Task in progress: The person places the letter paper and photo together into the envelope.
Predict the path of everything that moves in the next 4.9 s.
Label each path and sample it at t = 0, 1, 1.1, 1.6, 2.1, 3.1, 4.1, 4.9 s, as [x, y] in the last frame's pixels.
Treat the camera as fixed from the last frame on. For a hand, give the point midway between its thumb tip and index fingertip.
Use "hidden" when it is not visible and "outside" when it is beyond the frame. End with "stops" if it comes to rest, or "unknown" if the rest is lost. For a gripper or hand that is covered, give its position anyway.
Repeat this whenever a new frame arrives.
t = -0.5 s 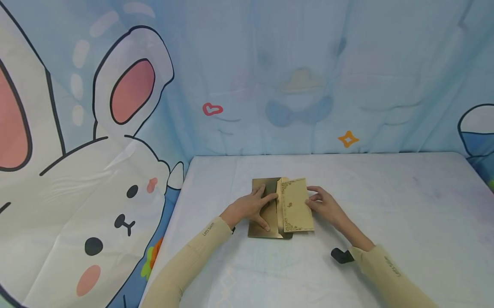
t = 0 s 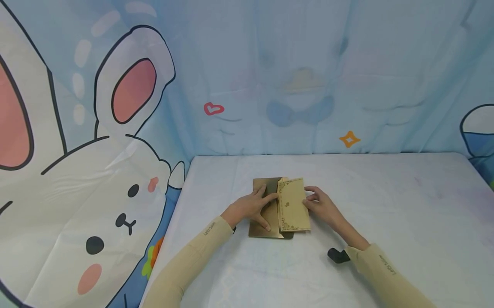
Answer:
cream decorated letter paper with photo: [294, 205] [289, 206] [288, 206] [287, 207] [285, 208] [283, 208] stops
right hand: [315, 192] [309, 194] [308, 194] [305, 195] [303, 196] [298, 198] [293, 201] [292, 202]

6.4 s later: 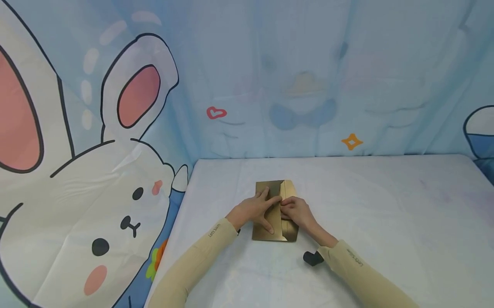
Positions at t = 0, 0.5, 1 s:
right hand: [295, 205] [302, 205] [325, 206]

